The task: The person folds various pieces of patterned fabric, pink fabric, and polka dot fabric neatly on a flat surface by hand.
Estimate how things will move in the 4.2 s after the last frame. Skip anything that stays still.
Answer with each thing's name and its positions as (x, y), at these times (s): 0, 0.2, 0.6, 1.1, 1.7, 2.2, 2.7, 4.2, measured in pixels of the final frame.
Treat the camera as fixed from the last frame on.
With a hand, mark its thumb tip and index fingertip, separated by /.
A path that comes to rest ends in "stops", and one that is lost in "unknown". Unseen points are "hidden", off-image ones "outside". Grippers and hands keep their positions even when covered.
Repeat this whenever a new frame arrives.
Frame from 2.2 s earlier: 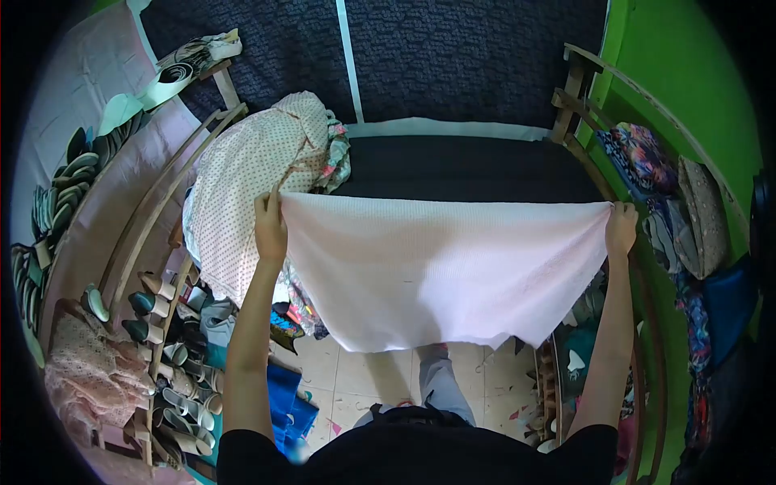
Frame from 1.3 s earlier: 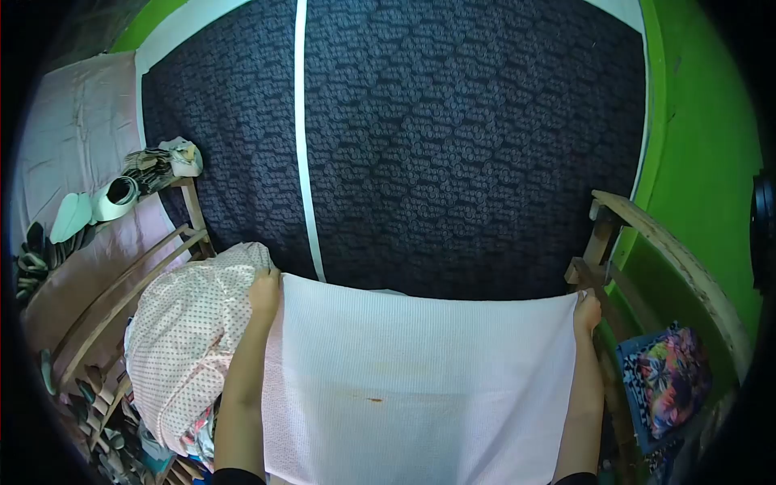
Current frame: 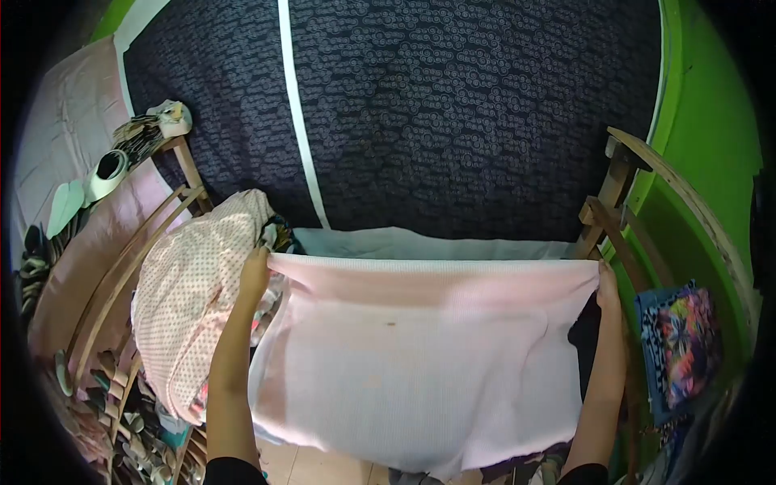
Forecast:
pale pink ribbed fabric: (422, 358) (411, 386) (388, 443) (398, 446) (418, 415) (442, 387) (437, 392) (428, 366)
left hand: (266, 262)/(269, 252) (241, 305)/(243, 296) (218, 414)/(220, 409) (277, 429)/(276, 425) (326, 338)/(322, 331) (339, 301)/(330, 307) (426, 369)/(425, 348) (314, 295)/(307, 277)
right hand: (600, 261)/(596, 256) (610, 303)/(602, 301) (615, 414)/(608, 412) (553, 442)/(555, 441) (559, 356)/(560, 352) (578, 313)/(583, 323) (479, 365)/(482, 346) (567, 292)/(563, 277)

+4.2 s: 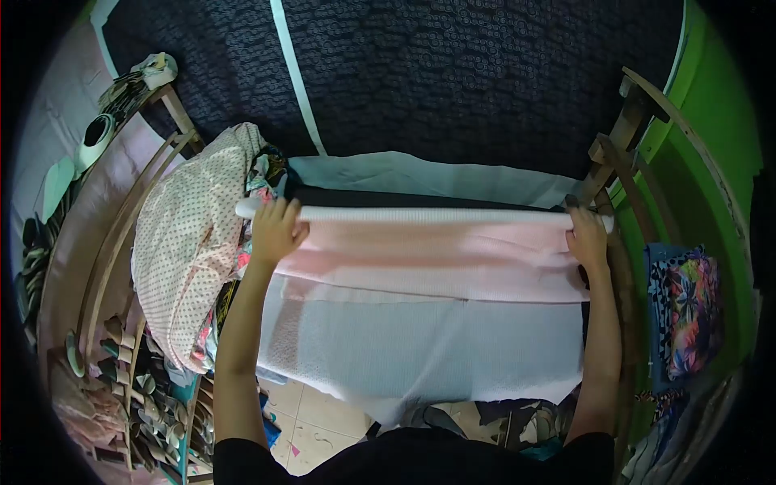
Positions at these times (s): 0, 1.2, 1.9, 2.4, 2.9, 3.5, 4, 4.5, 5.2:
pale pink ribbed fabric: (424, 297) (401, 393) (420, 362) (433, 345) (433, 342) (408, 340) (386, 345) (386, 346) (422, 348)
left hand: (304, 221)/(296, 203) (288, 411)/(290, 403) (310, 300)/(306, 290) (299, 252)/(290, 259) (408, 322)/(409, 299) (368, 369)/(367, 343) (284, 340)/(283, 318) (274, 334)/(277, 311) (393, 401)/(406, 378)
right hand: (574, 229)/(571, 211) (533, 441)/(536, 427) (550, 304)/(552, 299) (562, 267)/(567, 278) (466, 322)/(466, 299) (416, 365)/(417, 342) (331, 378)/(337, 354) (324, 335)/(336, 314) (436, 400)/(448, 377)

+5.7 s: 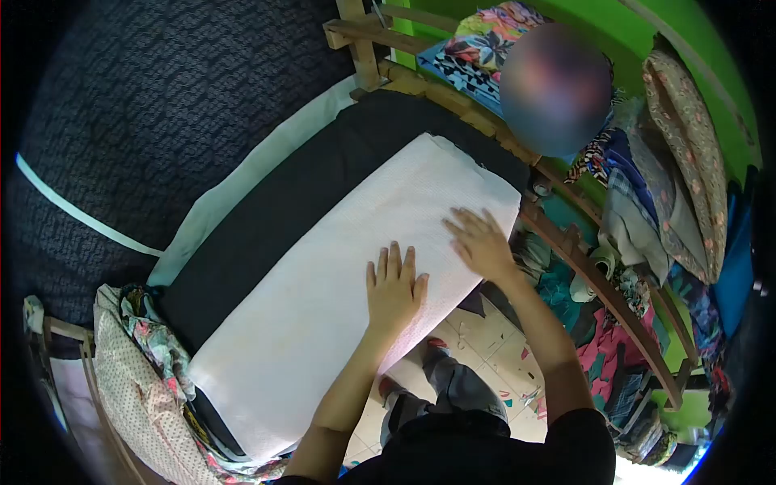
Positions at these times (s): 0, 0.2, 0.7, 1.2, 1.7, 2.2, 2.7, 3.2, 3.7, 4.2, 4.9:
pale pink ribbed fabric: (356, 289) (362, 273) (348, 279) (358, 287) (339, 311) (335, 323) (335, 325) (308, 293) (224, 218) (262, 355) (269, 386)
left hand: (423, 279)/(410, 251) (427, 267)/(412, 241) (401, 287)/(388, 260) (290, 292)/(277, 273) (283, 279)/(274, 271) (286, 279)/(280, 270) (299, 286)/(298, 273) (249, 159)/(260, 149) (122, 158)/(154, 148) (186, 328)/(194, 326) (206, 395)/(205, 389)
right hand: (455, 244)/(450, 221) (483, 199)/(485, 180) (467, 200)/(463, 183) (426, 338)/(419, 318) (378, 361)/(380, 351) (376, 346)/(387, 336) (393, 352)/(395, 338) (437, 203)/(437, 177) (383, 59)/(362, 47) (339, 406)/(332, 379) (337, 420)/(332, 409)

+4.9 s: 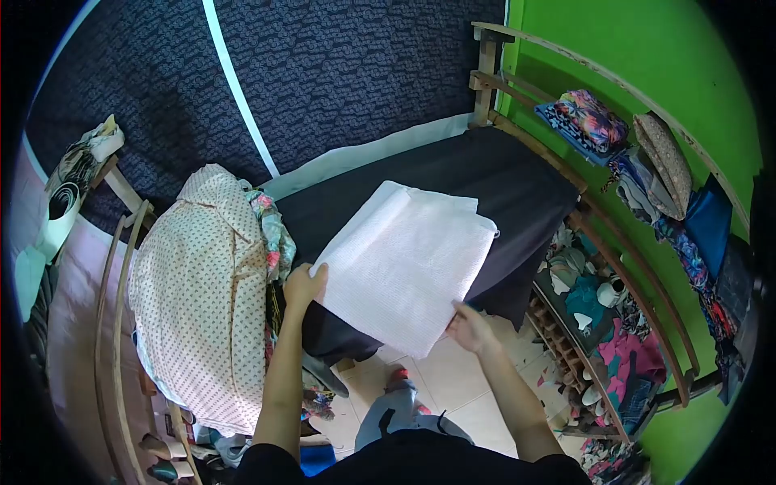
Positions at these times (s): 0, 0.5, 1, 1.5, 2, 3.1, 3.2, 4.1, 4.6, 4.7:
pale pink ribbed fabric: (405, 264) (409, 262) (405, 238) (400, 239) (397, 241) (386, 252) (387, 252) (385, 241) (392, 242) (396, 238)
left hand: (325, 267)/(312, 271) (379, 220)/(365, 220) (366, 181)/(363, 186) (377, 252)/(369, 231) (421, 315)/(392, 279) (360, 275)/(342, 259) (350, 272)/(332, 256) (353, 313)/(348, 277) (332, 289)/(349, 270) (320, 276)/(335, 263)
right hand: (455, 303)/(444, 302) (485, 245)/(486, 246) (473, 202)/(484, 193) (427, 261)/(417, 248) (435, 281)/(418, 270) (388, 254)/(374, 241) (387, 220)/(385, 205) (389, 326)/(372, 293) (405, 311)/(377, 289) (409, 309)/(382, 286)

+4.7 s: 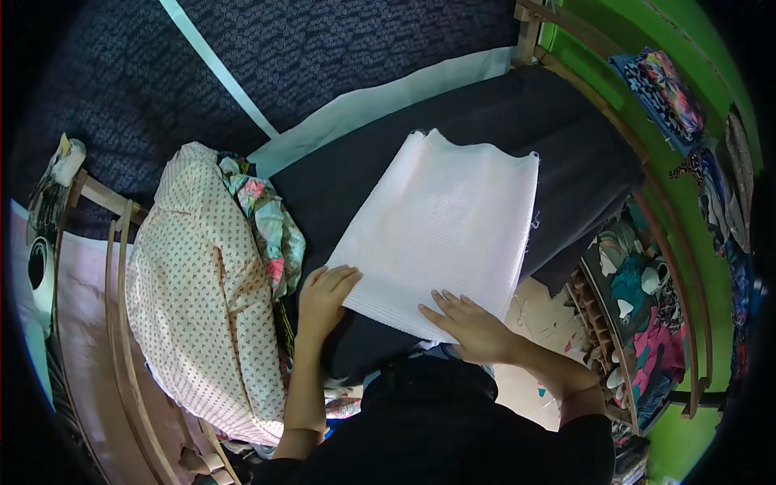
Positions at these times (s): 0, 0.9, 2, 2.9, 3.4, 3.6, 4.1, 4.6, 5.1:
pale pink ribbed fabric: (441, 238) (469, 178) (471, 164) (468, 169) (472, 244) (470, 257) (468, 259) (462, 254) (467, 237)
left hand: (340, 292)/(358, 275) (413, 127)/(405, 125) (537, 227)/(517, 189) (531, 232)/(525, 198) (481, 337)/(485, 310) (491, 349)/(484, 326) (481, 305)/(463, 280) (407, 222)/(387, 203) (456, 236)/(435, 215)
right hand: (456, 334)/(423, 308) (525, 165)/(528, 160) (537, 157)/(529, 138) (523, 157)/(525, 142) (538, 241)/(527, 216) (533, 272)/(527, 244) (517, 241)/(511, 223) (453, 175)/(449, 155) (473, 202)/(462, 177)

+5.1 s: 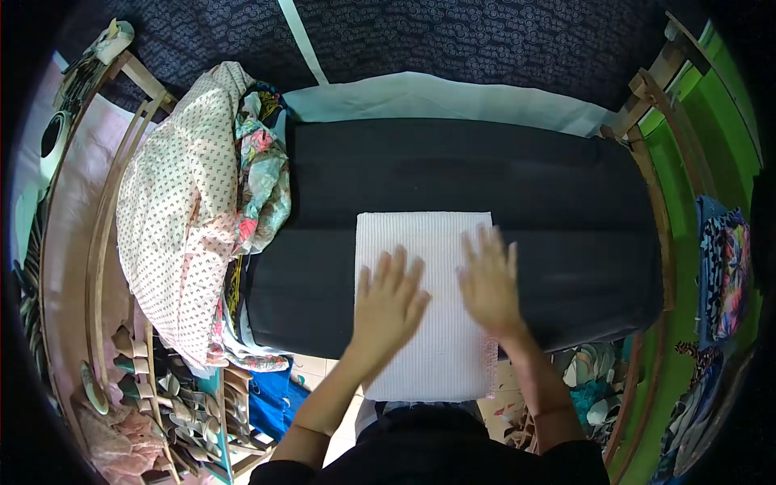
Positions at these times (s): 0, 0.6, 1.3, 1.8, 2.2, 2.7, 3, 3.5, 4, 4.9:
pale pink ribbed fabric: (433, 303) (424, 310) (414, 321) (422, 333) (410, 338) (439, 348) (469, 379) (580, 370) (687, 305) (735, 296)
left hand: (423, 296)/(415, 261) (408, 401)/(408, 357) (380, 372)/(390, 344) (422, 406)/(436, 397) (394, 406)/(400, 402) (405, 439)/(441, 440) (414, 459)/(446, 450) (514, 405)/(527, 344) (667, 245)/(700, 253) unknown
right hand: (462, 270)/(467, 237) (479, 350)/(491, 317) (489, 345)/(484, 327) (474, 386)/(462, 368) (467, 375)/(445, 352) (486, 359)/(464, 336) (513, 381)/(500, 356) (618, 364)/(616, 333) (702, 342)/(707, 312) unknown

